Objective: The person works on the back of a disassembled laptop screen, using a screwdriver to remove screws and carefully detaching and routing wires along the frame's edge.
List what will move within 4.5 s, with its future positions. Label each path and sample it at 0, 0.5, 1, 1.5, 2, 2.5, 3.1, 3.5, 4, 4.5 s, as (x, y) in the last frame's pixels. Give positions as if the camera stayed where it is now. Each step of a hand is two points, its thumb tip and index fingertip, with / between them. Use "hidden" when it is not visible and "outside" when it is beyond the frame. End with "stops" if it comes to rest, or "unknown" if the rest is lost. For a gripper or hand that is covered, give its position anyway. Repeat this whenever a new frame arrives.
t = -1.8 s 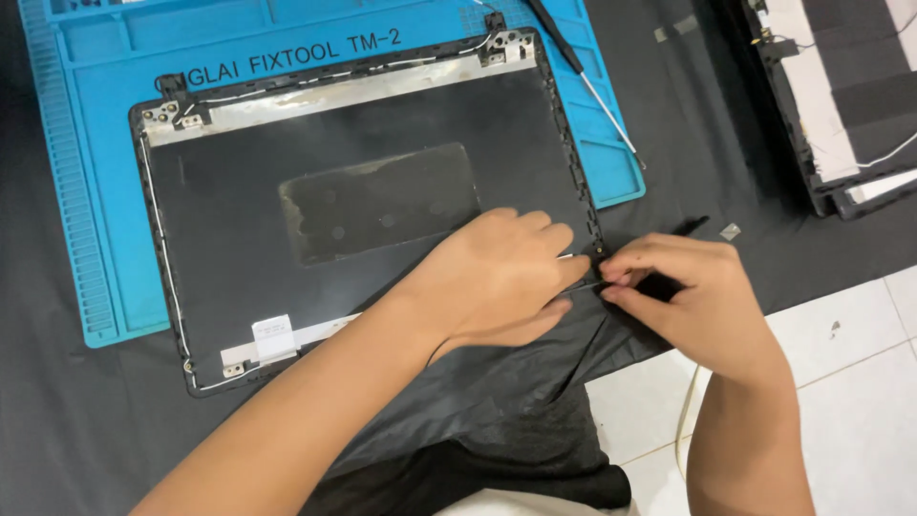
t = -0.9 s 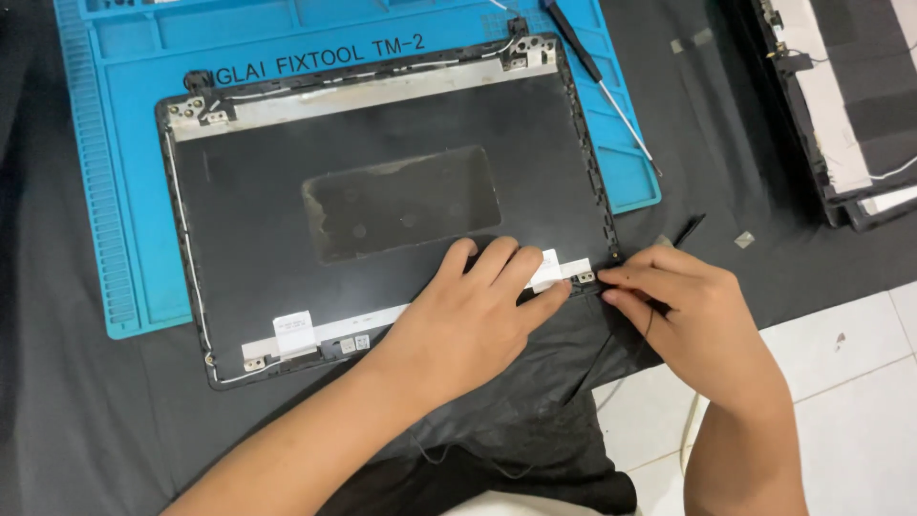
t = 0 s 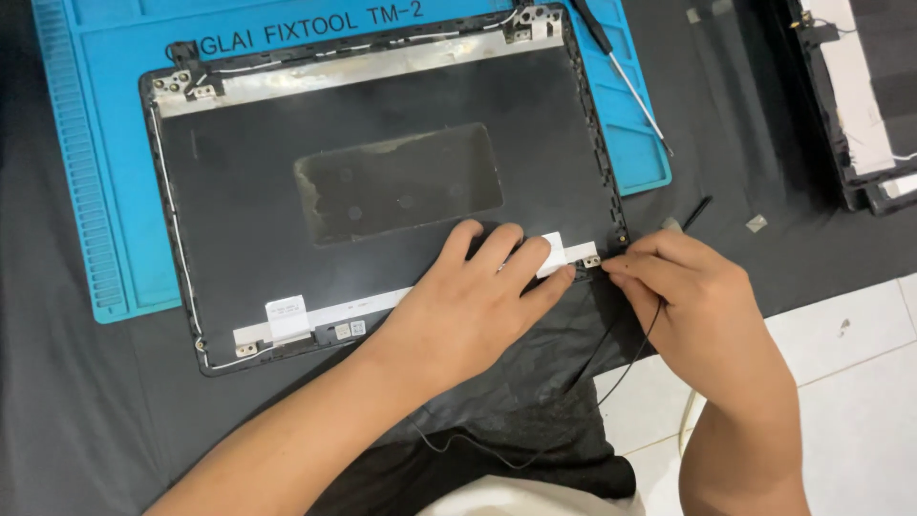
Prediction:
thin black antenna wire: (642, 344) (638, 341) (614, 345) (618, 345) (713, 253) (646, 231) (745, 174) (665, 161) (653, 128) (657, 33)
left hand: (521, 306)/(561, 268) (524, 304)/(564, 270) (525, 313)/(555, 283) (518, 310)/(535, 284) (456, 357)/(458, 304) (455, 471)/(474, 417) (505, 492)/(499, 425) (502, 483)/(494, 420) (491, 473)/(499, 404) (476, 152)/(456, 55)
right hand: (616, 275)/(609, 261) (609, 278)/(610, 263) (596, 280)/(597, 267) (586, 271)/(591, 255) (726, 242)/(729, 232) (592, 237)/(599, 187) (650, 127)/(666, 128) (668, 42)/(704, 27) outside (538, 18)/(532, 11)

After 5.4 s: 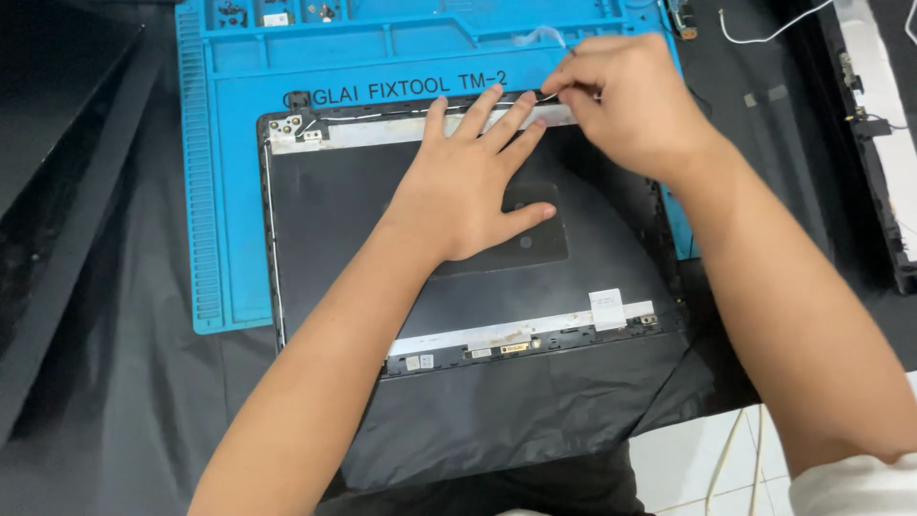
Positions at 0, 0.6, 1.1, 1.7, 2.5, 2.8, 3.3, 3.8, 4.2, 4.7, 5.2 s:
thin white antenna wire: (381, 116) (371, 108) (368, 114) (352, 117) (338, 116) stops
left hand: (548, 214)/(534, 124) (524, 182)/(502, 111) (507, 169)/(474, 105) (490, 162)/(468, 101) (470, 143)/(445, 109) (471, 147)/(464, 96) (470, 145)/(454, 94) (469, 145)/(452, 93) (467, 144)/(453, 94) (467, 144)/(460, 95) (468, 144)/(460, 97)
right hand: (568, 89)/(556, 86) (552, 95)/(550, 92) (533, 93)/(517, 81) (516, 92)/(508, 73) (509, 98)/(503, 100) (505, 103)/(508, 97) (527, 98)/(527, 87) (565, 77)/(557, 74) (578, 90)/(569, 76) (573, 75)/(575, 76) (582, 72)/(588, 80)

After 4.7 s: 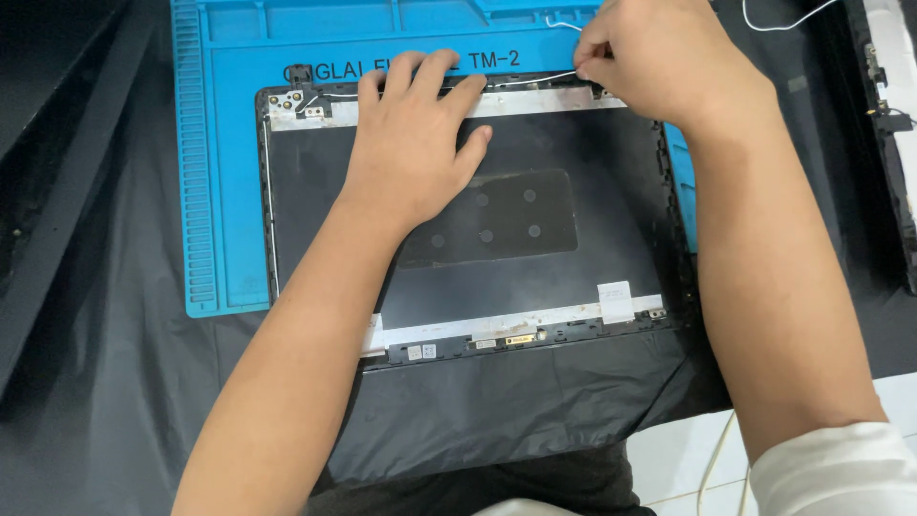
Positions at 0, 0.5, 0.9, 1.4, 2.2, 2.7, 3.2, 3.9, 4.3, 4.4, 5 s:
thin white antenna wire: (351, 96) (352, 97) (353, 96) (352, 96) (355, 95) (357, 98) (358, 96) (380, 96) stops
left hand: (481, 133)/(476, 82) (481, 133)/(476, 84) (483, 133)/(477, 84) (483, 132)/(478, 82) (494, 146)/(493, 88) (494, 148)/(492, 90) (492, 143)/(502, 81) (504, 172)/(509, 94) (498, 154)/(490, 96) stops
right hand: (592, 66)/(594, 67) (602, 63)/(608, 72) (592, 61)/(605, 70) (585, 62)/(592, 64) (559, 64)/(559, 55) (592, 39)/(599, 24) outside (533, 40)/(531, 25) (562, 94)/(556, 75) (572, 96)/(564, 74) (592, 88)/(574, 58)

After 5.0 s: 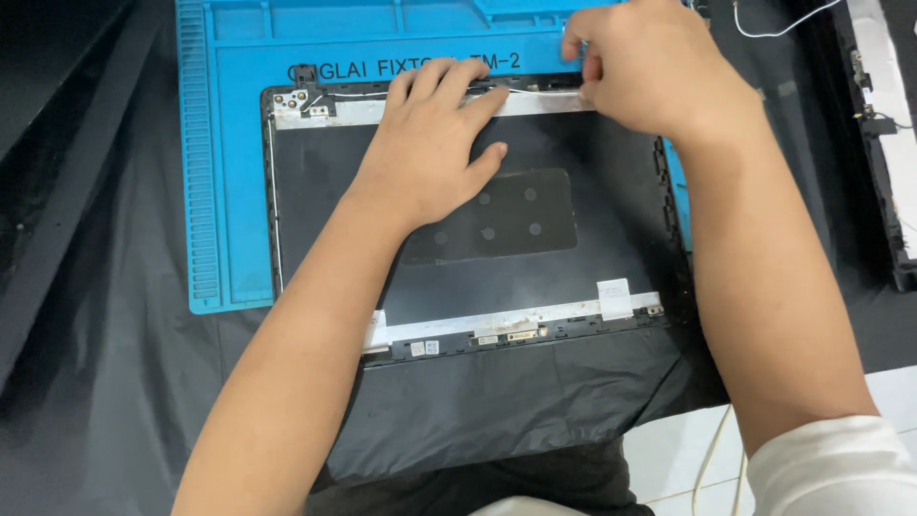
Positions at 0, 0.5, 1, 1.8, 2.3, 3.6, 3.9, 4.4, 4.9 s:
left hand: (499, 151)/(498, 91) (499, 151)/(499, 93) (500, 151)/(497, 93) (499, 152)/(496, 95) (500, 153)/(497, 93) (497, 151)/(507, 88) (498, 151)/(508, 90) (497, 150)/(512, 105) (503, 152)/(516, 85)
right hand: (592, 88)/(575, 59) (616, 89)/(612, 68) (609, 99)/(610, 76) (579, 94)/(593, 87) (558, 87)/(561, 89) (625, 33)/(650, 22) (610, 39)/(620, 40) unknown

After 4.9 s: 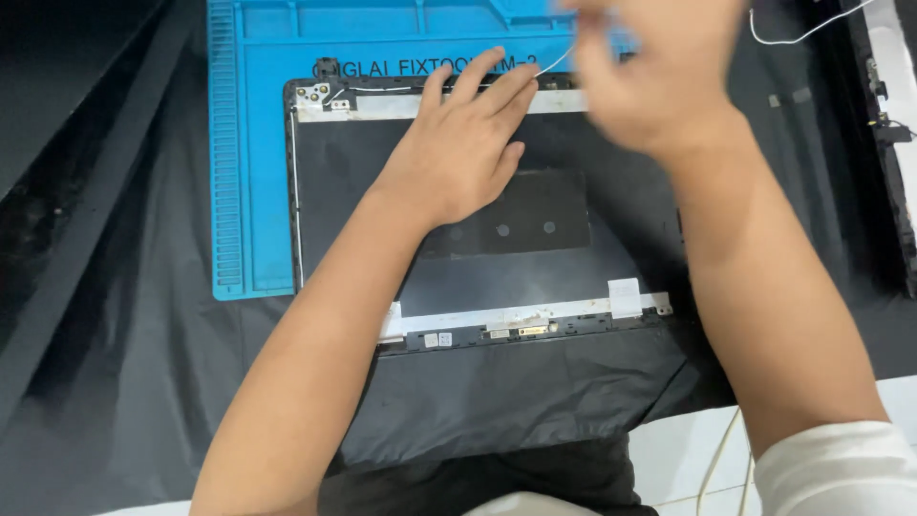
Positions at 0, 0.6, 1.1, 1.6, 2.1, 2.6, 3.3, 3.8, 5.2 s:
thin white antenna wire: (407, 89) (388, 102) (368, 97) (390, 95) (388, 96) (406, 87) (405, 89) (386, 93) (420, 85)
left hand: (515, 151)/(528, 86) (492, 139)/(495, 104) (481, 117)/(478, 85) (518, 149)/(524, 91) (518, 150)/(524, 92) (515, 150)/(530, 107) (513, 151)/(514, 99) (482, 129)/(493, 88) (402, 91)/(408, 89)
right hand: (606, 16)/(579, 13) (534, 101)/(524, 84) (579, 95)/(570, 84) (611, 102)/(603, 81) (607, 50)/(616, 48) outside (517, 80)/(514, 69) (510, 88)/(509, 71) (437, 71)/(444, 68)

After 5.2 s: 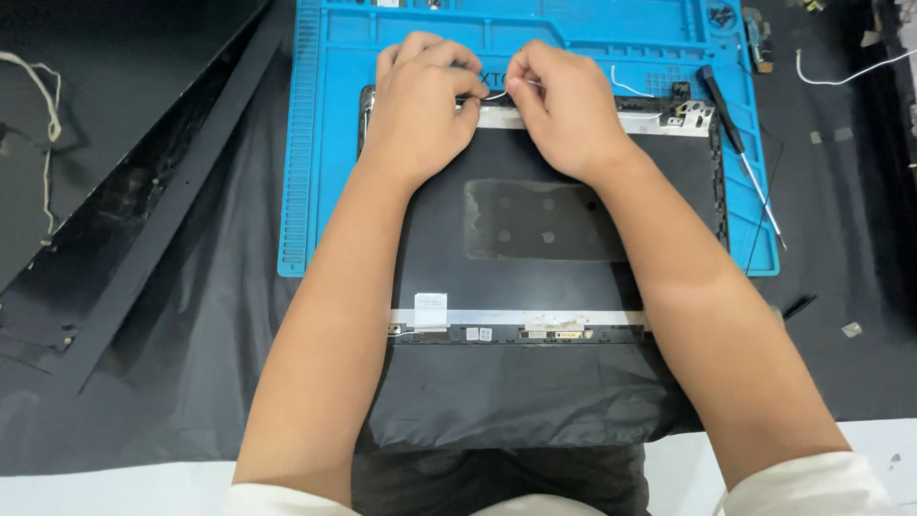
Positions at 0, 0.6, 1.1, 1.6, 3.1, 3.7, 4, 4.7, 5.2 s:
thin white antenna wire: (491, 97) (467, 97) (451, 98) (439, 101) (425, 94) (417, 97) (428, 110) stops
left hand: (473, 101)/(480, 100) (446, 125)/(444, 97) (441, 120)/(441, 102) (437, 131)/(437, 96) (389, 133)/(383, 89) (392, 123)/(387, 94) (389, 123)/(381, 93) (383, 99)/(380, 93) (376, 92)/(376, 91)
right hand: (511, 86)/(517, 84) (503, 89)/(507, 85) (465, 98)/(473, 97) (457, 98)/(459, 90) (418, 97)/(424, 90) (409, 96)/(417, 95) (416, 112)/(424, 106) stops

